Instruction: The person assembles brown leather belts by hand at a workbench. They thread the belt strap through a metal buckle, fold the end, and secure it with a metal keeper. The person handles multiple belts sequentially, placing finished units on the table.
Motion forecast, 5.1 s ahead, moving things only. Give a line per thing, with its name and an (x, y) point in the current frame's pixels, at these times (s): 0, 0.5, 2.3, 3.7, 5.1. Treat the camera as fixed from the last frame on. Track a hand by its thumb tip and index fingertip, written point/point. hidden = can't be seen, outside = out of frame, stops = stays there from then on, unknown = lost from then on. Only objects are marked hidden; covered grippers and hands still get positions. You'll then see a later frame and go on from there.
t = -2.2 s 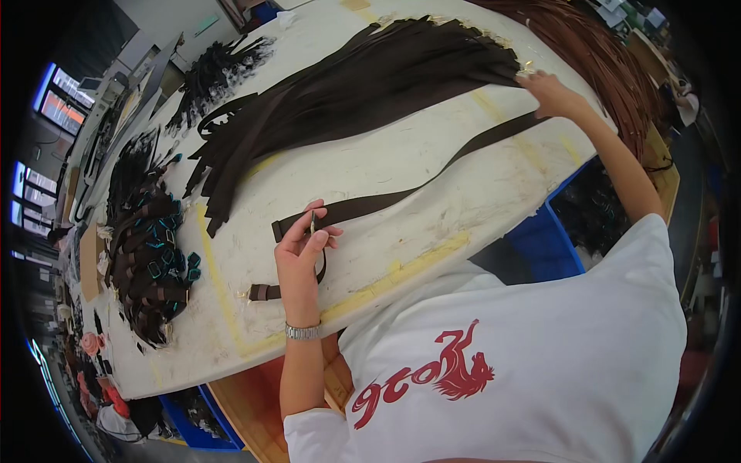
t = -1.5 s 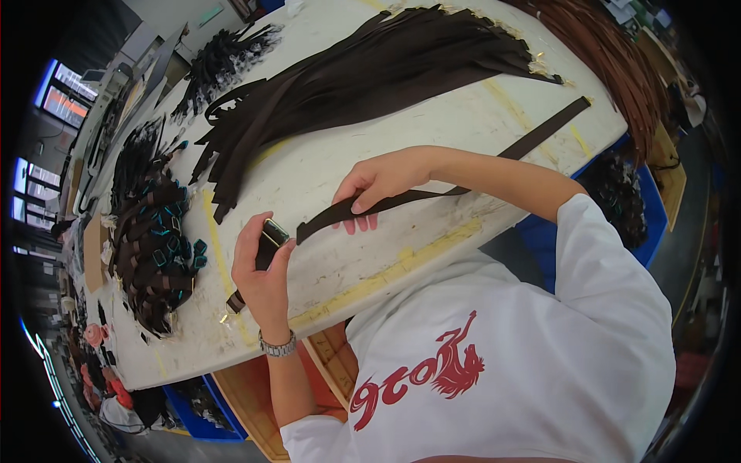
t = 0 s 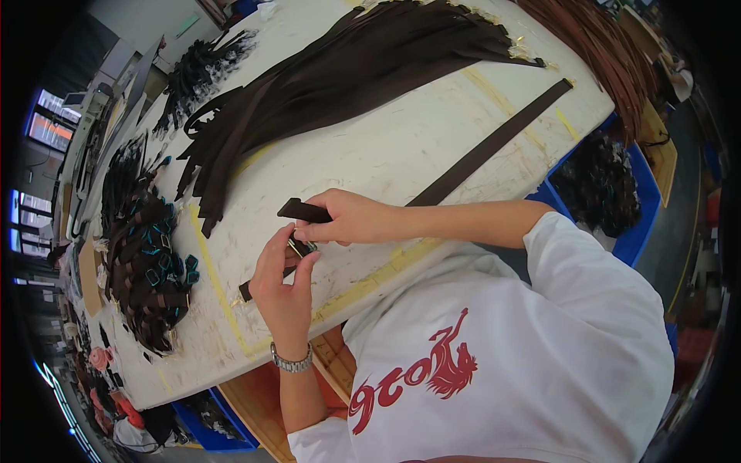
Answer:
long brown strap with gold clasp: (438, 191) (482, 188) (485, 201) (474, 205) (417, 220)
short brown strap with metal buckle: (287, 269) (280, 272) (296, 280) (287, 260) (321, 237)
left hand: (310, 256)/(288, 228) (307, 263)/(282, 231) (327, 291)/(310, 257) (312, 264)/(289, 237) (298, 286)/(298, 284)
right hand: (299, 233)/(315, 241) (311, 242)/(326, 262) (327, 273)/(338, 288) (311, 249)/(327, 266) (337, 268)/(325, 264)

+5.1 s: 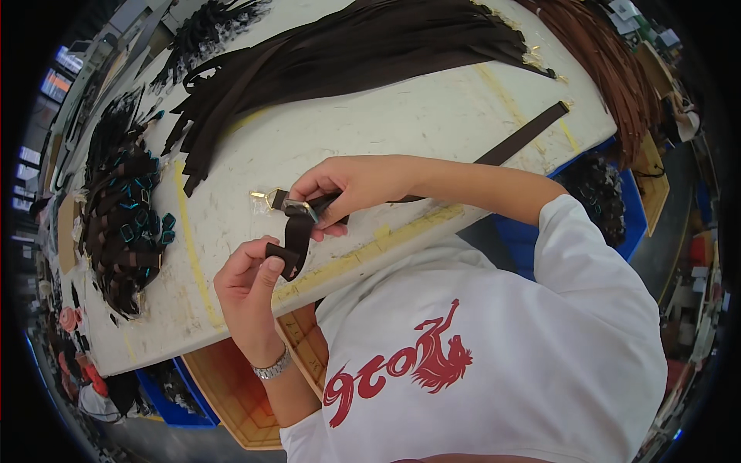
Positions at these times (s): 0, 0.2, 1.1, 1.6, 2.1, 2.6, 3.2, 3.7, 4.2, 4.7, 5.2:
long brown strap with gold clasp: (411, 199) (416, 205) (447, 194) (435, 216) (431, 220) (439, 221) (443, 215) (450, 206) (455, 196) (407, 205) (397, 213)
short brown strap with metal buckle: (308, 205) (318, 208) (328, 195) (345, 207) (352, 212) (353, 219) (353, 215) (353, 205) (355, 209) (335, 207) (309, 208)
left hand: (278, 254)/(278, 252) (281, 254)/(279, 254) (300, 271)/(302, 274) (312, 279)/(319, 281) (326, 300)/(326, 298) (341, 307)/(343, 306) (336, 297)/(332, 298) (321, 282)/(319, 271) (303, 250)/(297, 237) (241, 255)/(262, 258) (255, 243)/(272, 232)
right hand: (322, 240)/(308, 234) (336, 252)/(318, 240) (324, 257)/(320, 248) (341, 291)/(309, 265) (351, 308)/(314, 276) (362, 310)/(336, 287) (360, 308)/(332, 282) (360, 294)/(338, 270) (367, 305)/(346, 285) (350, 197)/(333, 186) (297, 144)/(292, 178)

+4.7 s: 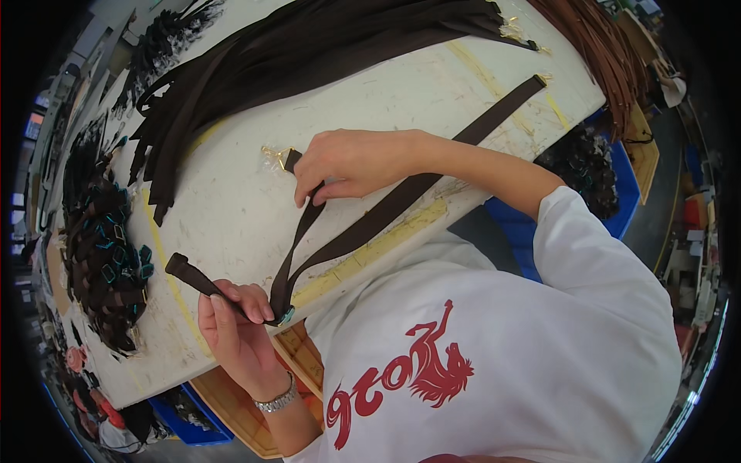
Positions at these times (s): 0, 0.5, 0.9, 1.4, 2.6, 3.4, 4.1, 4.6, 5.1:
long brown strap with gold clasp: (382, 215) (371, 228) (365, 234) (341, 271) (393, 279) (384, 293) (420, 269) (429, 266) (428, 261)
short brown strap with metal buckle: (303, 226) (279, 225) (298, 214) (260, 254) (297, 237) (284, 233) (286, 277) (269, 280) (248, 292)
left hand: (211, 297)/(233, 295) (222, 283)/(237, 268) (228, 279)/(247, 272) (195, 249)/(208, 238) (291, 266)/(300, 268) (283, 251)/(279, 255) (263, 293)/(258, 284) (229, 265)/(242, 290) (201, 276)/(211, 307)
right hand: (320, 209)/(301, 199) (256, 157)/(258, 194) (237, 159)/(233, 186) (272, 266)/(289, 283) (259, 208)/(261, 233) (273, 227)/(262, 247) (280, 304)/(298, 306) (313, 285)/(300, 261) (303, 282)/(316, 257)

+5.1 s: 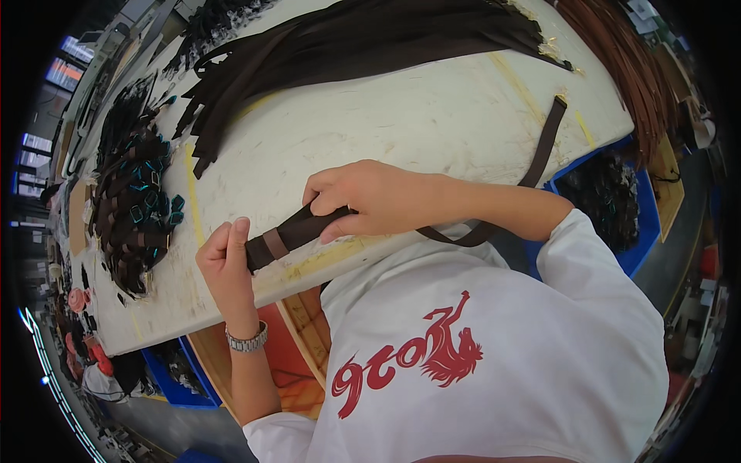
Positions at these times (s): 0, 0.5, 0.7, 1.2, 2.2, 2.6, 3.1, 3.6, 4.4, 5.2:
long brown strap with gold clasp: (449, 240) (435, 245) (435, 253) (437, 251) (444, 254) (436, 256) (452, 237) (470, 244) (433, 208) (489, 121)
short brown strap with metal buckle: (278, 241) (279, 240) (280, 248) (283, 242) (285, 241) (269, 240) (307, 236) (319, 241) (271, 241) (304, 211)
left hand: (235, 219)/(237, 252) (239, 220)/(220, 252) (236, 222)/(220, 251) (232, 222)/(220, 253) (233, 211)/(219, 240) (265, 236)/(250, 206) (322, 257)/(311, 213) (328, 260)/(314, 218) (265, 260)/(271, 219) (318, 282)/(339, 277)
right hand: (332, 238)/(349, 218) (348, 232)/(376, 225) (330, 236)/(359, 234) (342, 233)/(372, 225) (347, 249)/(357, 244) (324, 256)/(313, 229) (322, 250)/(319, 218) (338, 243)/(301, 208) (410, 211)/(374, 242) (502, 105)/(479, 98)

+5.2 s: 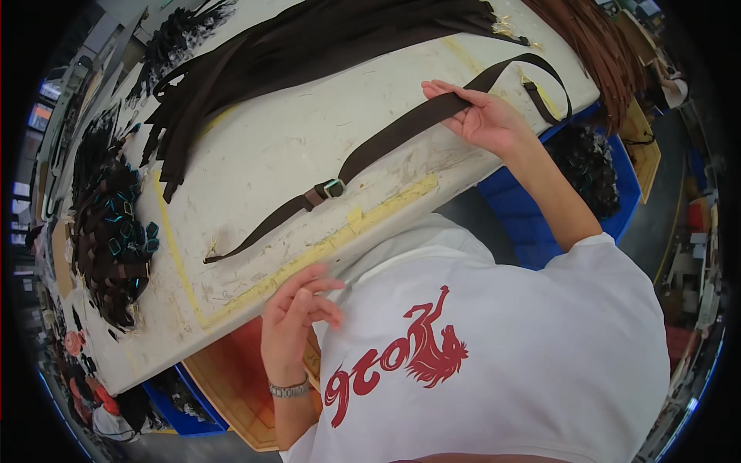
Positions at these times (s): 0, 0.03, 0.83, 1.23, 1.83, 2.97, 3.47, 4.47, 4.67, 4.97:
long brown strap with gold clasp: (446, 104) (446, 103) (463, 103) (427, 115) (402, 144) (376, 170) (379, 177) (377, 178) (378, 173) (380, 170)
short brown strap with metal buckle: (272, 221) (273, 222) (249, 248) (257, 249) (333, 204) (338, 211) (343, 221) (343, 220) (345, 219) (333, 223)
left hand: (293, 289)/(314, 282) (300, 280)/(324, 270) (197, 263)/(201, 245) (259, 223)/(259, 241) (341, 166)/(343, 144) (304, 182)/(311, 170) (321, 191)/(332, 192) (318, 188)/(333, 196) (322, 194)/(334, 208) (304, 196)/(317, 208)
right hand: (457, 87)/(433, 84) (458, 84)/(432, 81) (474, 74)/(455, 71) (434, 78)/(406, 88) (395, 137)/(372, 128) (349, 168)/(324, 160) (350, 177)/(322, 161) (344, 192)/(320, 173) (345, 188)/(323, 168) (343, 187)/(327, 176)

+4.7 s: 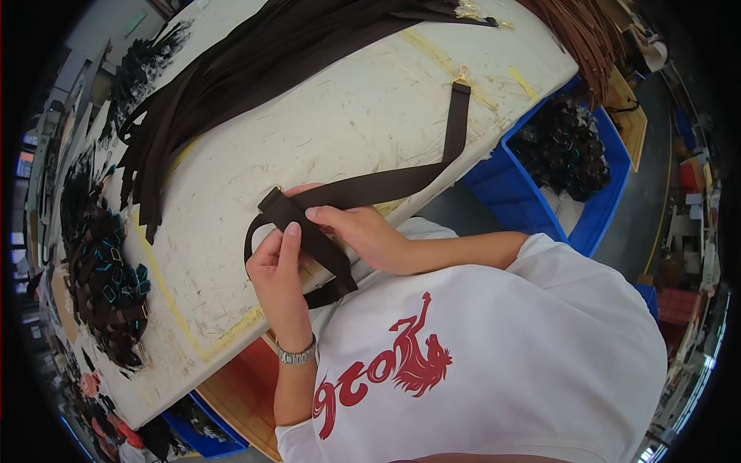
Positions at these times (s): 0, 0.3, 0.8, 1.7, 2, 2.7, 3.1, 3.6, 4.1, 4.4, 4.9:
long brown strap with gold clasp: (344, 193) (345, 190) (357, 191) (374, 179) (348, 158) (365, 148) (358, 144) stops
short brown strap with metal buckle: (317, 245) (306, 253) (285, 279) (311, 263) (314, 245) (325, 232) stops
left hand: (290, 224)/(305, 236) (271, 230)/(287, 239) (274, 252)/(271, 228) (314, 231)/(316, 226) (307, 204)/(311, 210) (327, 196)/(325, 168) (333, 200)/(325, 166) (335, 198)/(329, 174) (336, 199)/(331, 174) (337, 198)/(333, 176) (336, 196)/(336, 181)
right hand: (312, 214)/(289, 196) (310, 214)/(292, 203) (322, 221)/(312, 213) (349, 227)/(341, 226) (342, 174)/(332, 182) (359, 162)/(374, 192) (359, 173)/(361, 195) (364, 189)/(356, 199) (366, 192)/(355, 199) (367, 191)/(356, 200) (365, 190)/(362, 199)

